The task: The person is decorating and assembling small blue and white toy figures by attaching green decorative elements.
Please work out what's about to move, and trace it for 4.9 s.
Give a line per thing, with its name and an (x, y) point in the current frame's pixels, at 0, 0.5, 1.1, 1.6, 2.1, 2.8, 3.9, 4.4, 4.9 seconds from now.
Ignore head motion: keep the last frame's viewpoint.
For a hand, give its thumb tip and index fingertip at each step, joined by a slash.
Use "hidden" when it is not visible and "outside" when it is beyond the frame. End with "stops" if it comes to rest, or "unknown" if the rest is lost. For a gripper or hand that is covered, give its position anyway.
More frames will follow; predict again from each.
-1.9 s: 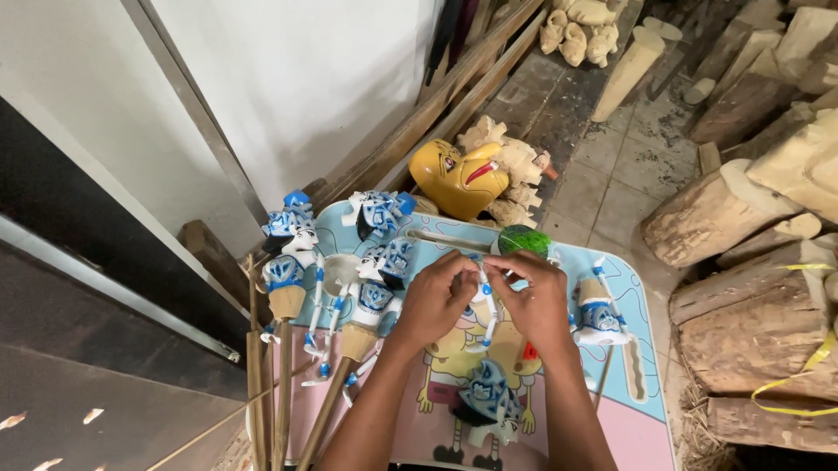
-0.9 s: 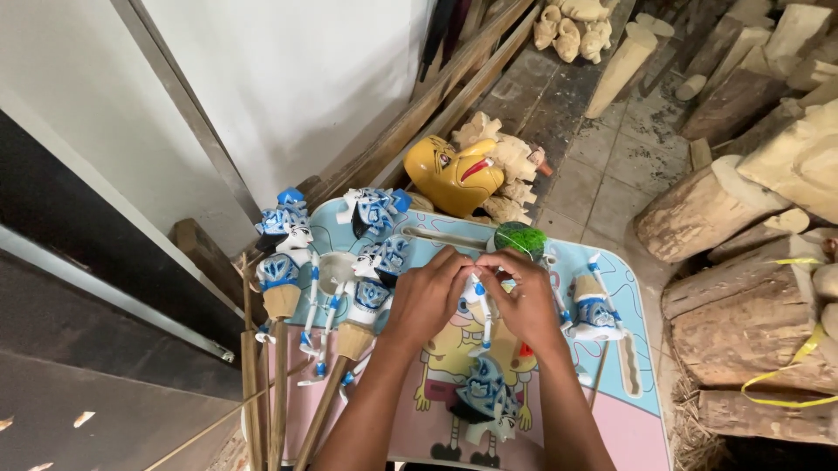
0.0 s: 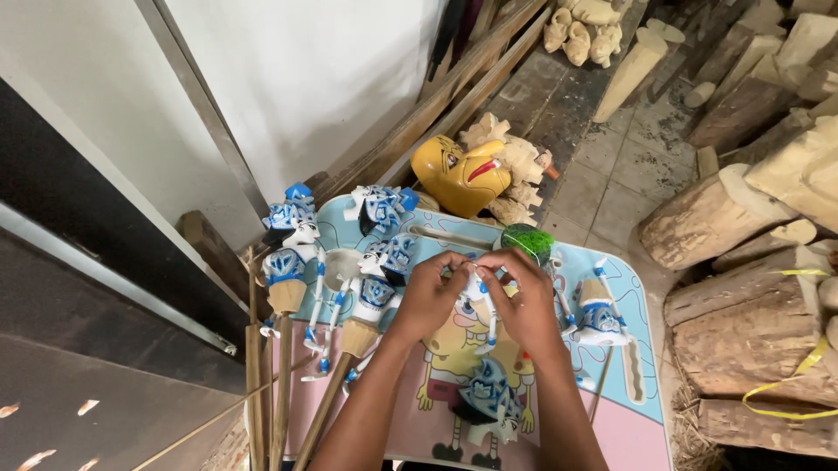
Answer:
left hand: (466, 268)/(474, 270) (468, 271)/(474, 277) (464, 273)/(470, 277) (473, 272)/(475, 270) (474, 273)/(473, 270) (481, 277)/(487, 255) (488, 270)/(497, 260) (488, 274)/(492, 262) (492, 273)/(494, 269)
right hand: (479, 267)/(473, 264) (474, 277)/(468, 276) (477, 273)/(474, 275) (507, 259)/(500, 264) (514, 261)/(503, 264) (530, 258)/(523, 260) (531, 258)/(524, 261) (539, 260)/(533, 262) (530, 260)/(524, 264)

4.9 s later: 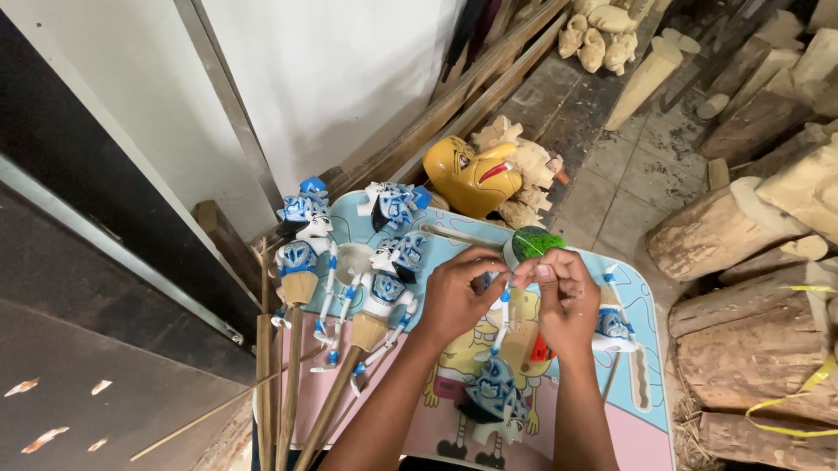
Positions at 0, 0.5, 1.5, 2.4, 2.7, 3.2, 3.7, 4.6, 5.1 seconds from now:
left hand: (506, 272)/(507, 268) (498, 275)/(501, 268) (501, 274)/(509, 272) (504, 276)/(513, 270) (505, 277)/(512, 272) (503, 274)/(508, 270) (503, 276)/(510, 266) (498, 274)/(503, 262) (483, 268)/(491, 258)
right hand: (544, 261)/(539, 265) (548, 261)/(542, 265) (551, 263)/(545, 269) (564, 258)/(563, 260) (563, 258)/(564, 261) (619, 261)/(615, 263) (667, 261)/(664, 268) (498, 296)/(498, 282) (520, 287)/(514, 278)

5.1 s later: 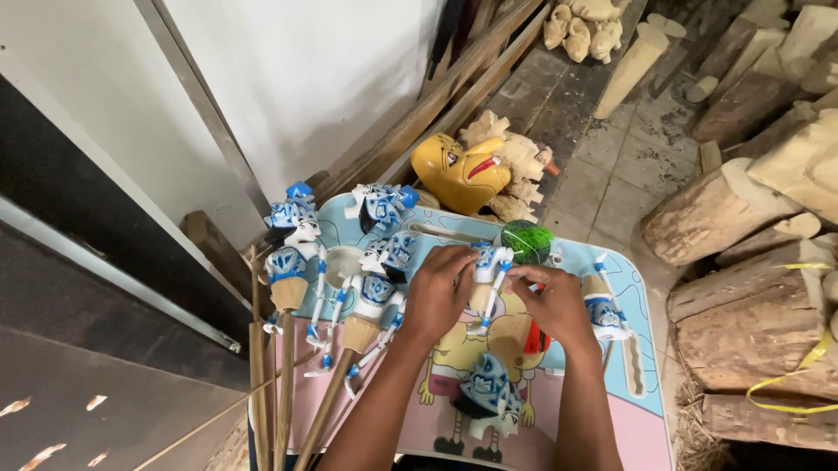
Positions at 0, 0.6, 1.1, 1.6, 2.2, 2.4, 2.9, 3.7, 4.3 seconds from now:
blue and white puppet torso with jointed arms: (486, 266) (478, 263) (471, 261) stops
left hand: (472, 264)/(480, 254) (470, 269)/(473, 255) (482, 273)/(481, 251) (470, 233)/(480, 222) (470, 255)/(478, 246) (468, 256)/(479, 246) (475, 256)/(481, 247) (484, 258)/(487, 250) (500, 270)/(506, 248)
right hand: (511, 281)/(504, 272) (533, 265)/(522, 251) (591, 258)/(572, 246) (543, 256)/(536, 250) (506, 262)/(499, 256) (554, 261)/(546, 253) (554, 256)/(553, 243) (557, 243)/(566, 237) (502, 266)/(490, 270)

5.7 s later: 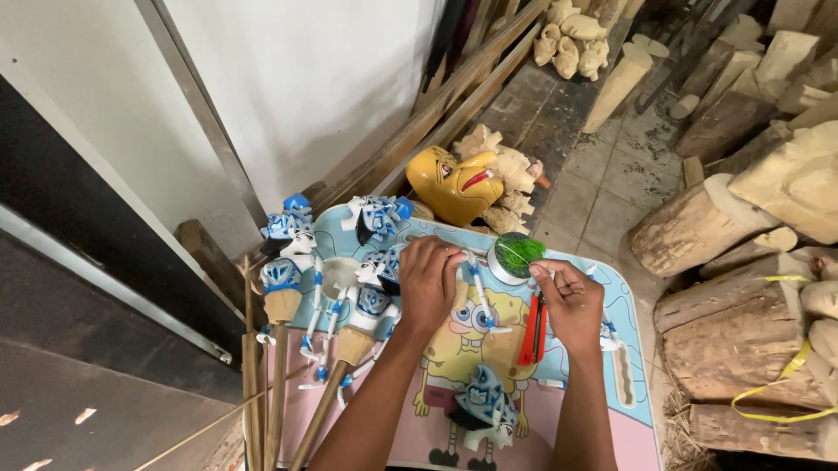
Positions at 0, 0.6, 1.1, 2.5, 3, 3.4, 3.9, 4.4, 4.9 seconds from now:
left hand: (461, 254)/(458, 254) (482, 267)/(473, 273) (490, 269)/(495, 252) (480, 259)/(479, 255) (476, 257)/(478, 254) (482, 261)/(482, 257) (493, 271)/(493, 266) (498, 280)/(504, 272) (490, 275)/(498, 274)
right hand: (536, 270)/(535, 264) (530, 262)/(520, 271) (515, 266)/(508, 275) (503, 270)/(499, 268) (498, 273)/(492, 272) (505, 277)/(495, 270) (499, 271)/(497, 271) (511, 268)/(510, 271) (524, 273)/(525, 279)

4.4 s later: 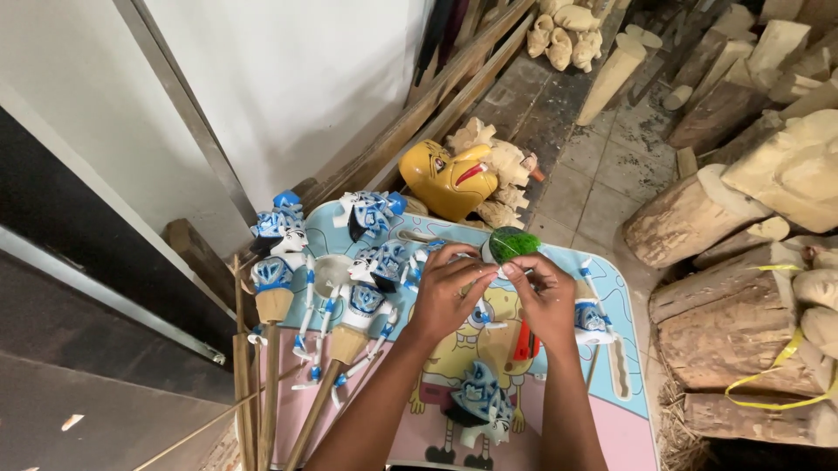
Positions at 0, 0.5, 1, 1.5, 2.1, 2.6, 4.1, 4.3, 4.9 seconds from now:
blue and white puppet torso with jointed arms: (458, 272) (458, 272) (458, 272) (458, 272) (458, 272) (452, 260) (449, 259) (452, 257) (459, 260)
blue and white puppet head with pointed headdress: (481, 400) (481, 400) (481, 400) (481, 400) (481, 400) (481, 400) (478, 372) (477, 372) (510, 284)
left hand: (493, 275)/(499, 267) (484, 270)/(493, 269) (487, 270)/(490, 270) (482, 267)/(482, 267) (472, 262)/(477, 262) (451, 258)/(448, 243) (460, 265)/(438, 242) (464, 265)/(440, 230) (484, 280)/(458, 231)
right hand: (506, 263)/(505, 266) (519, 267)/(520, 274) (541, 252)/(534, 261) (540, 255)/(534, 263) (536, 256)/(533, 247) (551, 267)/(550, 257) (473, 344)/(479, 344) (467, 377)/(476, 332) (509, 280)/(535, 247)

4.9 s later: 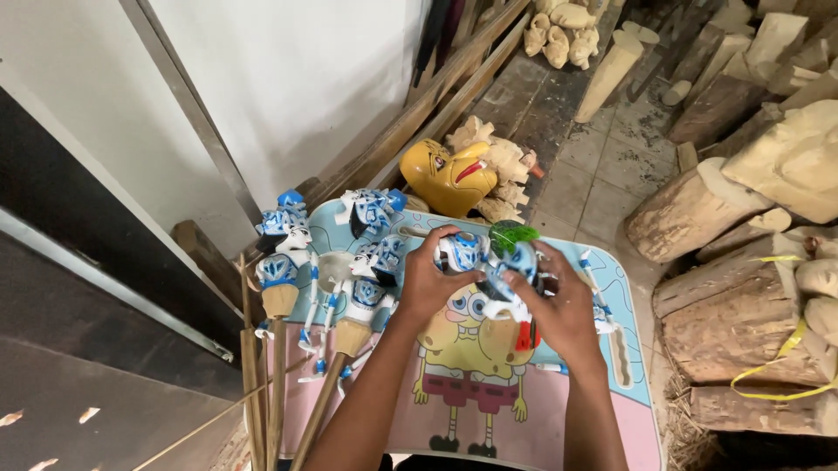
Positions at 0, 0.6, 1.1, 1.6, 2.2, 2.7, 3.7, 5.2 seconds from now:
blue and white puppet head with pointed headdress: (511, 277) (515, 219) (497, 219) (482, 220) (479, 229) (472, 222) (463, 221) (465, 221)
left hand: (485, 275)/(460, 228) (490, 285)/(465, 229) (491, 283)/(452, 211) (491, 268)/(461, 210) (495, 270)/(460, 215) (484, 263)/(452, 216) (480, 260)/(444, 216) (476, 260)/(445, 213)
right hand: (510, 274)/(535, 241) (502, 222)/(543, 186) (473, 230)/(510, 183) (485, 226)/(500, 185) (482, 232)/(492, 194) (477, 229)/(493, 197) (607, 299)/(607, 291) (458, 306)/(453, 301)

